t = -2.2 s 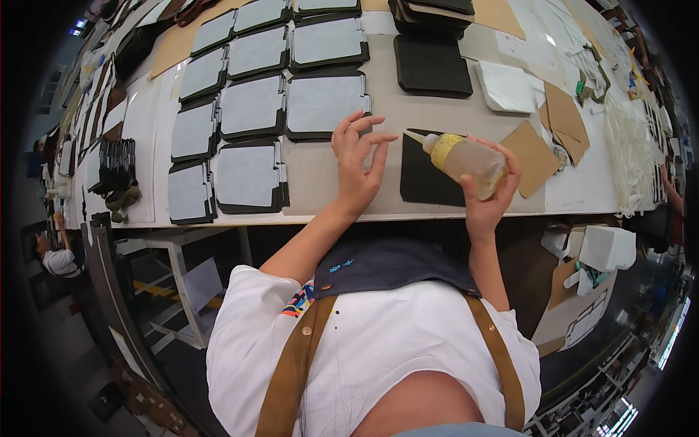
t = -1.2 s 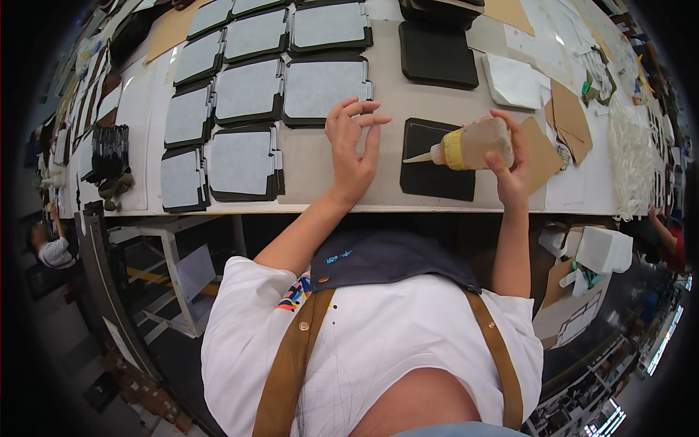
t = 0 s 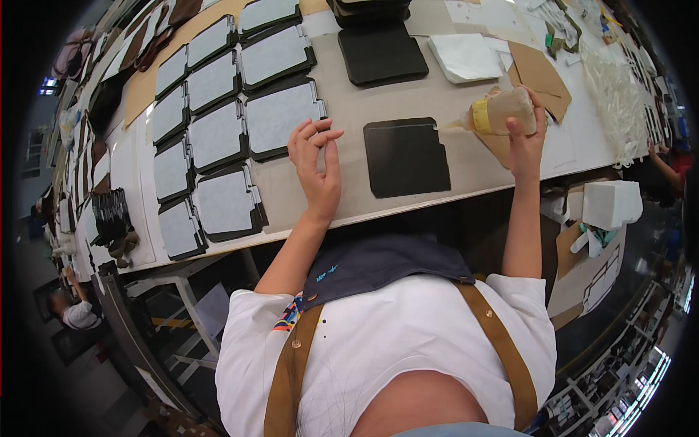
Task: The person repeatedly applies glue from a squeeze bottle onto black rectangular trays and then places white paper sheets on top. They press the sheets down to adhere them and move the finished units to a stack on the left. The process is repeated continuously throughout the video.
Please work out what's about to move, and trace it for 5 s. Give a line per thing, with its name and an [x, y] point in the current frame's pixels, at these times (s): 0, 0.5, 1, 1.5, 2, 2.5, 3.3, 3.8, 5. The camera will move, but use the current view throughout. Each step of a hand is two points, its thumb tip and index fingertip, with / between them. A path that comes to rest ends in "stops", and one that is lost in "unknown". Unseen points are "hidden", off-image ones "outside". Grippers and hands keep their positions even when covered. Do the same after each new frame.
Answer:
glue squeeze bottle with yellow label: [500, 114] [506, 133] [513, 144] [509, 149] [521, 190] [497, 226] [434, 231] [543, 168] [536, 162]
white paper sheet: [465, 57] [465, 57] [465, 57] [465, 57] [465, 57] [465, 57] [465, 57] [465, 57] [551, 52]
right hand: [507, 117]/[520, 89] [510, 139]/[524, 104] [515, 150]/[530, 114] [513, 157]/[524, 116] [530, 197]/[541, 165] [489, 239]/[531, 218] [414, 257]/[473, 219] [560, 183]/[558, 171] [565, 59]/[559, 58]

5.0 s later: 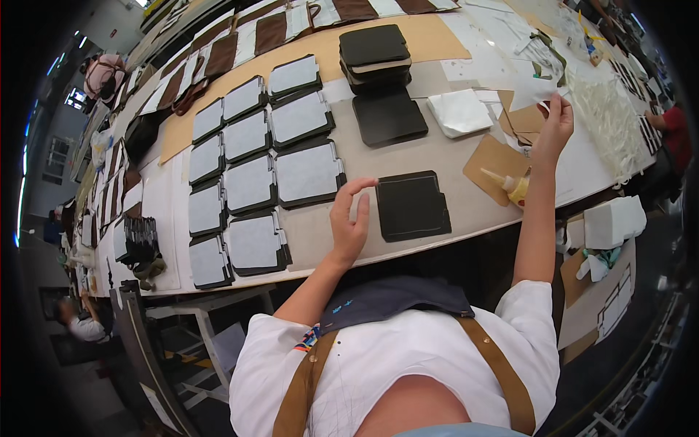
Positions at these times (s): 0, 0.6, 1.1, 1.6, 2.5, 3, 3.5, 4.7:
white paper sheet: [535, 93] [408, 220] [412, 223] [412, 204] stops
left hand: [373, 197]/[377, 183] [389, 212]/[400, 205] [390, 211]/[392, 200] [391, 216]/[387, 193] [393, 216]/[387, 196] [392, 217]/[385, 195] [390, 220]/[384, 195] [388, 253]/[385, 214]
right hand: [548, 96]/[544, 96] [439, 221]/[441, 199] [439, 222]/[437, 219] [438, 203]/[444, 202] [439, 202]/[445, 194] [439, 203]/[440, 192] [440, 205]/[443, 190] [452, 240]/[460, 209]

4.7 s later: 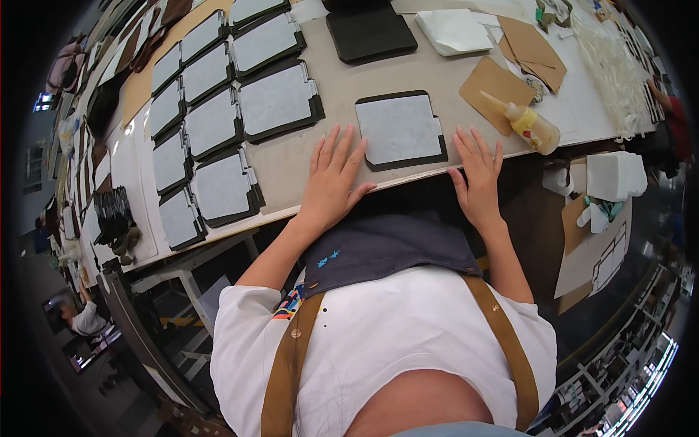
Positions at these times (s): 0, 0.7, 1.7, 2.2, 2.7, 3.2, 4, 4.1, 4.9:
glue squeeze bottle with yellow label: [532, 128] [532, 128] [532, 128] [532, 128] [534, 128] [546, 130] [495, 129] [495, 129] [489, 128]
black rectangular tray: [400, 130] [400, 130] [406, 139] [295, 107] [219, 122] [213, 126] stops
white paper sheet: [399, 129] [399, 129] [406, 138] [294, 107] [219, 121] [211, 125] stops
left hand: [372, 186]/[366, 142] [399, 171]/[408, 145] [352, 123]/[396, 143] [261, 112]/[261, 108] [191, 136]/[186, 132] [290, 113]/[290, 97] [377, 160]/[375, 124] stops
right hand: [445, 170]/[453, 135] [451, 165]/[449, 155] [460, 164]/[457, 162] [464, 168]/[462, 157] [536, 129]/[556, 119] [556, 140]/[559, 129] [492, 138]/[523, 121] [491, 137]/[522, 121] [485, 136]/[516, 121]

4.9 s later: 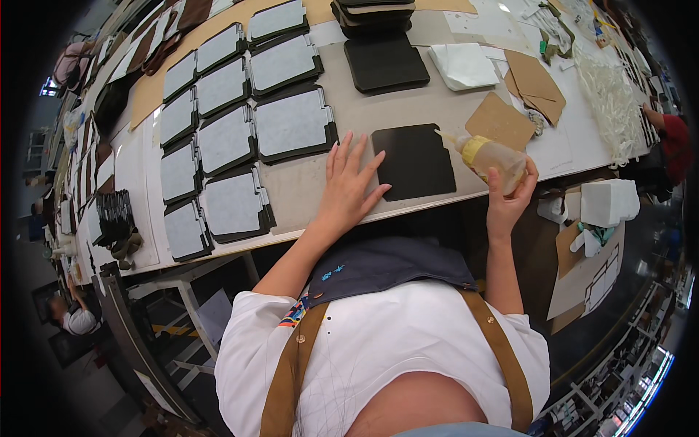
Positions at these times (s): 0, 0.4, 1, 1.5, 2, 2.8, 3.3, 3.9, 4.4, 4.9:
glue squeeze bottle with yellow label: [493, 162] [471, 162] [433, 151] [434, 123] [437, 139] [505, 119] [501, 120] [506, 134] [511, 144] [506, 147]
left hand: [383, 186]/[383, 154] [362, 173]/[367, 160] [354, 169]/[363, 160] [351, 166]/[358, 158] [350, 164]/[357, 156] unknown
right hand: [489, 169]/[518, 154] [464, 171]/[497, 149] [433, 165]/[465, 127] [446, 132]/[459, 88] [451, 145]/[454, 101] [525, 119]/[526, 99] [511, 120]/[519, 95] [511, 140]/[523, 107] [515, 150]/[525, 115] [512, 156]/[520, 116]

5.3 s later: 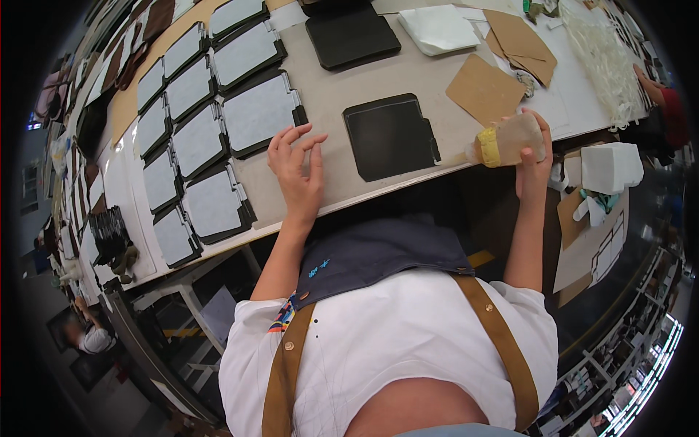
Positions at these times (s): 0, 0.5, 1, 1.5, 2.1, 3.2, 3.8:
glue squeeze bottle with yellow label: [508, 143] [500, 190] [481, 199] [430, 204] [521, 130] stops
white paper sheet: [438, 28] [438, 28] [438, 28] [438, 28] [438, 28] [486, 49] [398, 168]
right hand: [525, 147]/[526, 111] [510, 201]/[532, 184] [478, 212]/[522, 194] [417, 229]/[467, 193] [534, 138]/[557, 142] [464, 84]/[470, 81] [434, 159]/[435, 137]

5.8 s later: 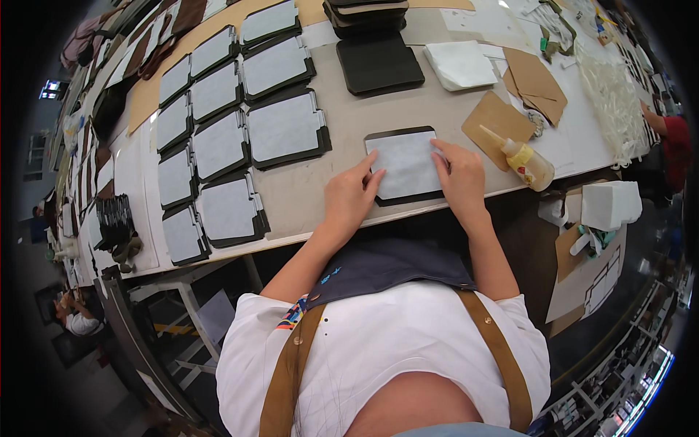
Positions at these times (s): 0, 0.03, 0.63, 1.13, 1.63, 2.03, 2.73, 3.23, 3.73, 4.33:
black rectangular tray: [406, 165] [406, 165] [406, 165] [406, 165] [406, 165] [406, 165] [406, 165] [407, 175] [286, 149] [238, 207]
white paper sheet: [405, 165] [405, 165] [405, 165] [405, 165] [405, 163] [405, 163] [405, 163] [405, 173] [286, 149] [236, 206]
left hand: [382, 174]/[375, 152] [382, 174]/[375, 152] [378, 177]/[372, 153] [377, 179]/[372, 142] [389, 228]/[394, 182] [418, 226]/[424, 178] [418, 225]/[428, 196] [367, 174]/[392, 190] [251, 155]/[256, 153] [203, 206]/[192, 203]
right hand: [435, 156]/[435, 145] [435, 156]/[435, 145] [437, 168]/[439, 148] [425, 192]/[442, 141] [419, 229]/[425, 183] [455, 196]/[454, 184] [449, 199]/[449, 196] [454, 205]/[455, 204] [466, 191]/[465, 182] [538, 163]/[553, 155]

